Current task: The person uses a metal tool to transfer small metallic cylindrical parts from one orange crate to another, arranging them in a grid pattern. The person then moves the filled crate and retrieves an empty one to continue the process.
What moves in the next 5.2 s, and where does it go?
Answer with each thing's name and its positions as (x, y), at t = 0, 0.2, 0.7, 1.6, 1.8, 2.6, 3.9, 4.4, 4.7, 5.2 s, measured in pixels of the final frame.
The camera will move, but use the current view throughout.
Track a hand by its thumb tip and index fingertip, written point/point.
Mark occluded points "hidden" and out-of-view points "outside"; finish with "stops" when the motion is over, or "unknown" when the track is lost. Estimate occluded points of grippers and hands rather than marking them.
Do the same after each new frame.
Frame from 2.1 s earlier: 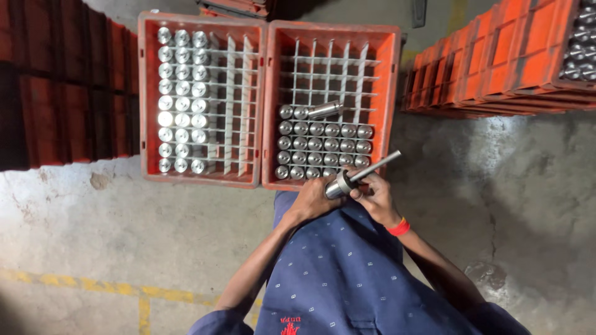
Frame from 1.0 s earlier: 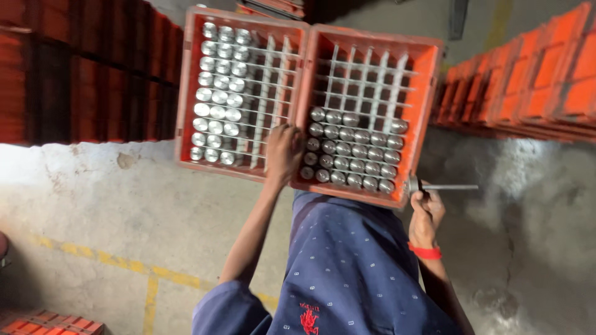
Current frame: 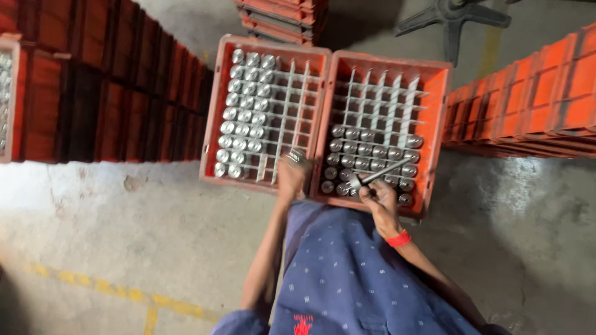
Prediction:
metal gauge tool with long rod: (376, 176) (417, 163) (469, 169) (416, 164) (406, 169) (417, 174) (435, 177) (401, 166) (400, 173) (410, 160)
steel cylinder: (296, 157) (368, 183) (390, 170) (390, 132) stops
steel cylinder: (238, 158) (238, 158) (238, 158) (255, 156) (251, 159) (371, 193) (404, 134) stops
steel cylinder: (235, 171) (235, 171) (235, 171) (235, 171) (235, 171) (235, 171) (235, 171) (249, 168) (248, 159) (365, 183)
left hand: (313, 159)/(304, 165) (376, 187)/(371, 177) (410, 178)/(401, 156) (258, 153)/(254, 142) (259, 156)/(246, 144) (386, 196)/(385, 181) (292, 160)/(292, 144) (262, 158)/(246, 156) (253, 148)/(243, 138) (372, 183)/(368, 171)
right hand: (357, 193)/(357, 178) (390, 183)/(390, 169) (450, 174)/(451, 165) (399, 175)/(402, 161) (388, 179)/(391, 170) (400, 189)/(400, 173) (417, 182)/(419, 175) (384, 176)/(387, 165) (385, 181)/(386, 175) (393, 170)/(395, 161)

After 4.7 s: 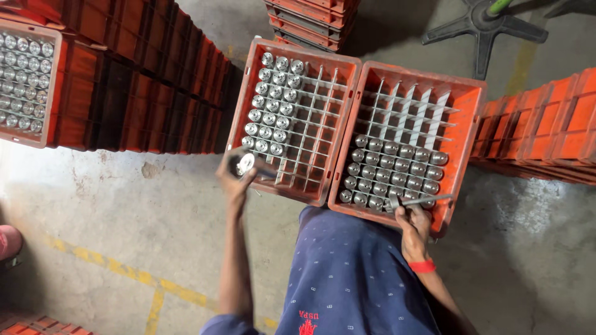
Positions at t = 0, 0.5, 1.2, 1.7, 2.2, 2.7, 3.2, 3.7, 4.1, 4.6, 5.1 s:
metal gauge tool with long rod: (413, 201) (427, 194) (481, 204) (442, 209) (411, 199) (403, 188) (438, 205) (451, 208) (434, 207) (409, 206) (402, 196)
steel cylinder: (253, 166) (383, 202) (367, 139) (363, 130) stops
steel cylinder: (248, 142) (248, 142) (248, 142) (248, 142) (234, 159) (359, 199) (386, 209) (375, 134) stops
steel cylinder: (240, 172) (240, 172) (240, 172) (240, 172) (240, 172) (240, 172) (240, 172) (240, 172) (238, 169) (223, 176) (357, 206)
left hand: (256, 167)/(247, 154) (382, 211)/(379, 199) (370, 153)/(366, 128) (283, 168)/(281, 150) (243, 163)/(228, 154) (368, 206)/(362, 196) (397, 222)/(391, 200) (355, 149)/(367, 135) (249, 169)/(237, 157) (221, 181)/(210, 170) (359, 214)/(356, 201)
right hand: (396, 209)/(398, 202) (407, 204)/(410, 192) (458, 206)/(461, 197) (423, 214)/(425, 205) (393, 206)/(395, 198) (384, 200)/(384, 187) (419, 210)/(421, 199) (430, 211)/(434, 201) (414, 212)/(418, 201) (391, 213)/(394, 203) (383, 209)/(384, 197)

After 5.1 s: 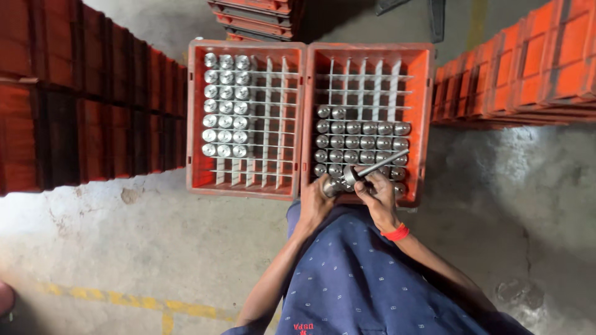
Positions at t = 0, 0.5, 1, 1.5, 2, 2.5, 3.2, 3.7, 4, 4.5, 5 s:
metal gauge tool with long rod: (372, 168) (398, 181) (449, 163) (420, 175) (394, 168) (379, 163) (416, 178) (459, 170) (432, 177) (402, 174) (378, 172)
steel cylinder: (333, 187) (362, 190) (350, 121) (353, 113) stops
steel cylinder: (239, 151) (239, 151) (239, 151) (239, 151) (229, 152) (341, 182) (381, 191) (367, 117) stops
steel cylinder: (223, 150) (223, 150) (223, 150) (223, 150) (223, 150) (223, 150) (223, 150) (223, 150) (223, 150) (218, 153) (338, 190)
left hand: (337, 195)/(331, 183) (365, 201)/(365, 184) (354, 133)/(350, 109) (265, 153)/(267, 137) (235, 160)/(219, 149) (342, 189)/(338, 176) (393, 205)/(385, 185) (358, 133)/(373, 113) (289, 147)/(292, 134) (225, 160)/(207, 151) (345, 198)/(340, 187)
right hand: (355, 185)/(355, 172) (380, 198)/(382, 181) (425, 171)/(430, 161) (402, 181)/(405, 174) (377, 179)/(380, 168) (364, 180)/(364, 167) (400, 195)/(400, 180) (439, 174)/(442, 163) (414, 183)/(416, 174) (386, 184)/(388, 174) (362, 187)/(362, 173)

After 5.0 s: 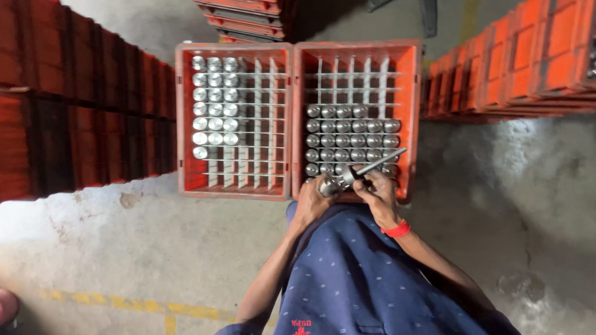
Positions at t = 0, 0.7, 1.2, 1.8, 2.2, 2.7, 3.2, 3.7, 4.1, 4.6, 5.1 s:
metal gauge tool with long rod: (370, 167) (458, 165) (426, 181) (386, 171) (356, 166) (386, 181) (442, 178) (412, 179) (379, 174) (363, 160) (382, 166)
steel cylinder: (331, 187) (363, 135) (375, 110) stops
steel cylinder: (199, 153) (199, 153) (199, 153) (190, 155) (301, 172) (355, 196) (389, 114) (392, 110) stops
steel cylinder: (230, 139) (230, 139) (230, 139) (230, 139) (230, 139) (230, 139) (230, 139) (231, 137) (214, 147) (332, 180) (354, 185)
left hand: (338, 195)/(332, 184) (373, 149)/(364, 124) (303, 137)/(305, 130) (196, 160)/(177, 153) (308, 181)/(304, 169) (363, 211)/(362, 202) (382, 126)/(399, 105) (242, 142)/(226, 129) (224, 152)/(206, 144) (331, 189)/(329, 174) (361, 201)/(356, 185)
right hand: (354, 183)/(354, 170) (437, 171)/(441, 161) (409, 187)/(411, 176) (368, 181)/(371, 170) (341, 181)/(341, 169) (373, 201)/(371, 185) (422, 185)/(424, 174) (394, 185)/(395, 175) (363, 182)/(364, 173) (348, 178)/(350, 164) (371, 185)/(368, 172)

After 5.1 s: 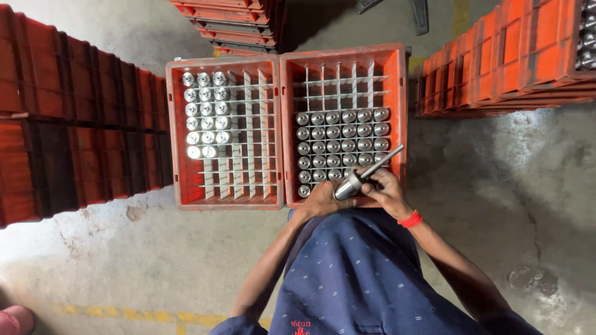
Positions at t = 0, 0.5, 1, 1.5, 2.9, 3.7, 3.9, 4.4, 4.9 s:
metal gauge tool with long rod: (372, 169) (421, 156) (401, 169) (365, 168) (397, 172) (353, 165) (350, 160) (382, 164) (418, 166)
steel cylinder: (346, 189) (300, 105) stops
steel cylinder: (209, 152) (209, 152) (207, 148) (233, 159) (316, 103) stops
steel cylinder: (194, 152) (194, 152) (194, 152) (194, 152) (194, 152) (246, 153) (315, 179) (349, 184) (328, 102)
left hand: (354, 204)/(348, 188) (290, 118)/(301, 94) (208, 149)/(198, 137) (246, 154)/(246, 158) (251, 146)/(241, 128) (263, 155)/(261, 160) (316, 188)/(314, 177) (358, 197)/(350, 183) (318, 112)/(322, 97)
right hand: (362, 188)/(359, 175) (401, 163)/(403, 154) (382, 175)/(385, 167) (350, 183)/(350, 170) (380, 181)/(383, 169) (339, 181)/(340, 168) (335, 176)/(336, 164) (370, 177)/(368, 167) (401, 173)/(401, 162)

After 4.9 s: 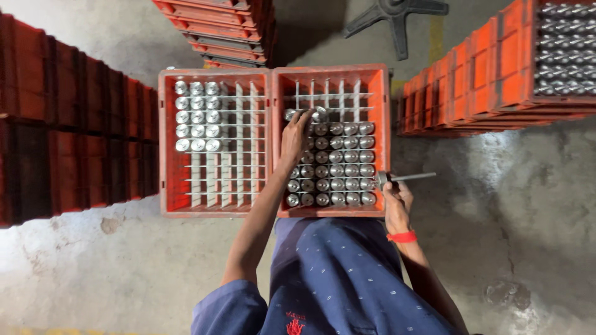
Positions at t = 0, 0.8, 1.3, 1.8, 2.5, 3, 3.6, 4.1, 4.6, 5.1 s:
metal gauge tool with long rod: (401, 178) (367, 188) (346, 181) (386, 177) (385, 186) (365, 188) (352, 182) (414, 174) (395, 188) (369, 184)
steel cylinder: (212, 145) (201, 152) (319, 201) (336, 190) (336, 115) stops
steel cylinder: (197, 145) (197, 145) (197, 145) (197, 145) (197, 145) (189, 149) (322, 200) (335, 162) (350, 114) (350, 114)
left hand: (308, 124)/(313, 109) (198, 162)/(192, 148) (326, 211)/(324, 196) (348, 199)/(339, 180) (246, 144)/(249, 126) (194, 154)/(179, 147) (327, 207)/(324, 195) (348, 171)/(335, 151) (302, 145)/(307, 126) (184, 142)/(165, 129)
right hand: (386, 184)/(386, 175) (351, 197)/(353, 187) (332, 198)/(330, 185) (370, 185)/(371, 176) (371, 194)/(371, 185) (350, 197)/(351, 187) (338, 198)/(337, 184) (397, 181)/(398, 171) (380, 195)/(378, 188) (354, 195)/(358, 180)

